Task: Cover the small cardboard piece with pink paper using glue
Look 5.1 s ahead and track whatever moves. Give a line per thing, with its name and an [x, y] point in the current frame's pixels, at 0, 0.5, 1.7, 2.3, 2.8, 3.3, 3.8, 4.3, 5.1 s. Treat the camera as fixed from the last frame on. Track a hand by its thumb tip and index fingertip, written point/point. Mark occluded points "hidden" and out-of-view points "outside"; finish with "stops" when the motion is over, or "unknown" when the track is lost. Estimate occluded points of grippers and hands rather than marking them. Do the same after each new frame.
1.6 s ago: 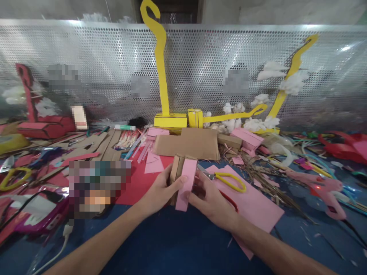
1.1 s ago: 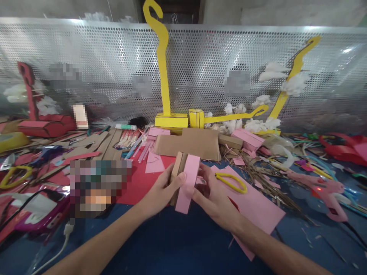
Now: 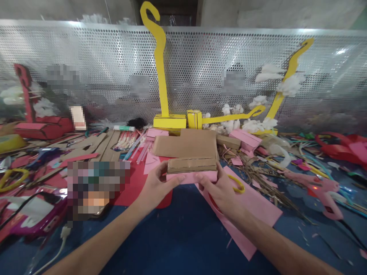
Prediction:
small cardboard block with pink paper strip: [192, 170] [191, 168] [190, 172] [188, 173] [182, 171] [178, 168] stops
left hand: [184, 176]/[181, 164] [175, 166]/[177, 162] [179, 173]/[175, 163] [180, 172]/[179, 163] [179, 172]/[180, 158] [180, 173]/[178, 157] [184, 176]/[179, 159] stops
right hand: [197, 173]/[202, 164] [209, 167]/[202, 172] [198, 179]/[199, 167] [194, 184]/[199, 168] [192, 191]/[195, 165] [201, 175]/[199, 176] [201, 176]/[200, 182] [204, 171]/[200, 176] [200, 174]/[198, 183]

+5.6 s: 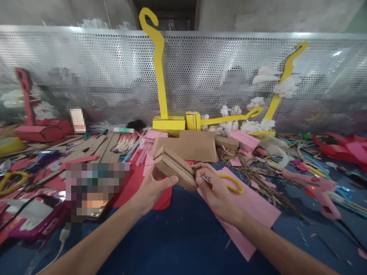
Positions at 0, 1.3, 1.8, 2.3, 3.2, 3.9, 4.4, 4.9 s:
small cardboard block with pink paper strip: [176, 169] [173, 167] [172, 176] [176, 177] [184, 179] [184, 180] [184, 176] [179, 183]
left hand: [179, 177]/[175, 160] [172, 170]/[170, 161] [170, 164]/[175, 166] [179, 174]/[178, 164] [184, 190]/[184, 169] [184, 193]/[184, 170] [185, 191]/[184, 168] [181, 183]/[179, 171]
right hand: [198, 176]/[197, 185] [200, 171]/[202, 180] [200, 171]/[203, 179] [196, 175]/[199, 179] [193, 188]/[192, 167] [190, 190]/[191, 172] [189, 188]/[187, 175] [183, 201]/[182, 179]

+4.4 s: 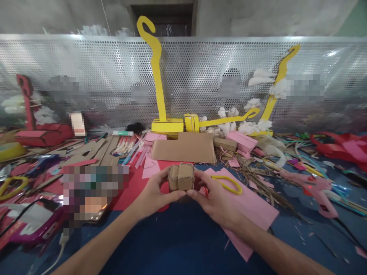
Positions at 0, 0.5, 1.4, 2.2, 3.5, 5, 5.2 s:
small cardboard block with pink paper strip: [182, 178] [177, 184] [172, 189] [171, 183] [170, 181] [167, 176] [168, 177]
left hand: [183, 192]/[182, 170] [179, 184]/[177, 173] [173, 174]/[172, 167] [169, 169]/[168, 161] [168, 169]/[166, 158] [163, 164]/[163, 156] [163, 163]/[163, 155]
right hand: [187, 189]/[185, 176] [182, 202]/[180, 180] [181, 203]/[185, 201] [184, 194]/[178, 184] [184, 193]/[176, 187] [188, 194]/[179, 182] [187, 193]/[179, 182]

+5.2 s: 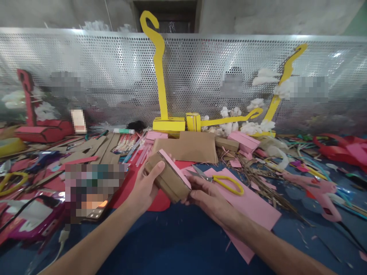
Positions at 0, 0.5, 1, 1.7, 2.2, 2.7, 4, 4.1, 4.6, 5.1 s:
small cardboard block with pink paper strip: [169, 176] [169, 178] [169, 178] [168, 177] [173, 182] [175, 185] stops
left hand: [165, 163]/[165, 154] [165, 163]/[167, 156] [166, 163]/[165, 154] [163, 162]/[166, 157] [171, 168]/[167, 159] [176, 173]/[170, 161] [175, 171]/[169, 161] stops
right hand: [189, 193]/[180, 181] [186, 194]/[177, 186] [185, 194]/[177, 185] [192, 181]/[191, 186] [188, 186]/[183, 180] [185, 192]/[179, 187] [185, 194]/[178, 185] stops

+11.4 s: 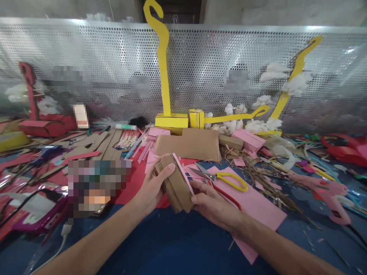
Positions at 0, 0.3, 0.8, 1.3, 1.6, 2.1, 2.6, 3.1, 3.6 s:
small cardboard block with pink paper strip: [176, 183] [176, 182] [175, 181] [175, 181] [174, 178] [178, 189] [179, 191] [184, 188] [192, 187]
left hand: [175, 164]/[172, 159] [175, 164]/[172, 157] [173, 163]/[174, 158] [171, 161]/[173, 158] [170, 159]/[172, 156] [181, 169]/[177, 164] [185, 181]/[179, 163] [179, 176]/[177, 158] [183, 189]/[182, 171]
right hand: [190, 202]/[180, 190] [188, 197]/[179, 189] [191, 203]/[179, 188] [193, 206]/[179, 187] [195, 196]/[186, 180] [198, 181]/[199, 187] [181, 208]/[178, 180] [193, 189]/[187, 177] [206, 175]/[202, 176]

